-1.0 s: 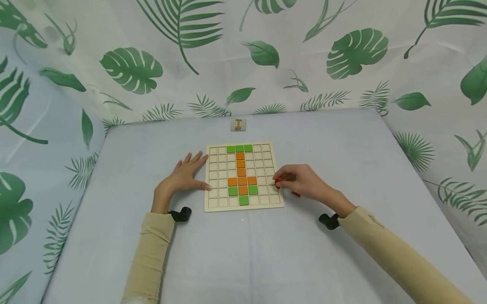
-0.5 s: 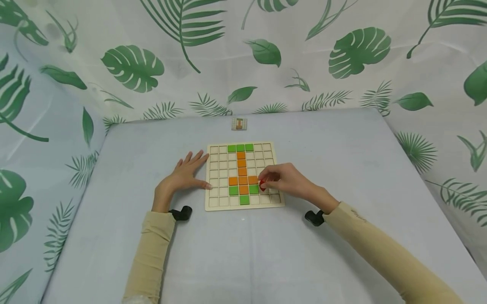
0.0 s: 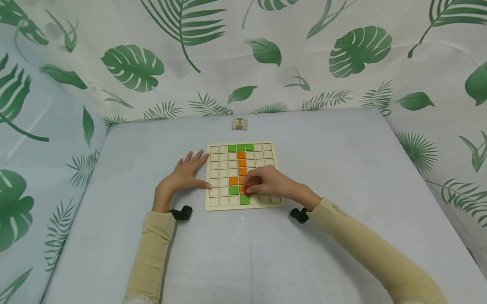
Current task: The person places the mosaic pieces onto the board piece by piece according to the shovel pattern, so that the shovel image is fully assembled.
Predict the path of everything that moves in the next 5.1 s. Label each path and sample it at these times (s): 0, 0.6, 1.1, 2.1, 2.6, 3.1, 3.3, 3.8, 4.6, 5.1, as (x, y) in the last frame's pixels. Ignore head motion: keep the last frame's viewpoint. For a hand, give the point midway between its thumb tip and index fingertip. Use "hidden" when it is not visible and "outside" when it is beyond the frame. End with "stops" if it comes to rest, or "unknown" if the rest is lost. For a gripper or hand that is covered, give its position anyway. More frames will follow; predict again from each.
red quarter-circle mosaic piece: (247, 192) (236, 198) stops
right hand: (254, 190) (240, 197) (239, 198) (240, 200) (245, 196) (259, 192) (265, 191) (284, 188) (303, 192) (305, 192)

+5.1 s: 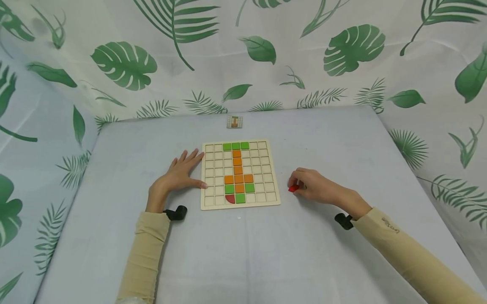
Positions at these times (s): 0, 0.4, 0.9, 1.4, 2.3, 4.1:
red quarter-circle mosaic piece: (293, 188) (292, 188) (291, 186) (286, 185) (270, 189) hidden
right hand: (301, 190) (299, 192) (297, 188) (292, 188) (278, 189) unknown

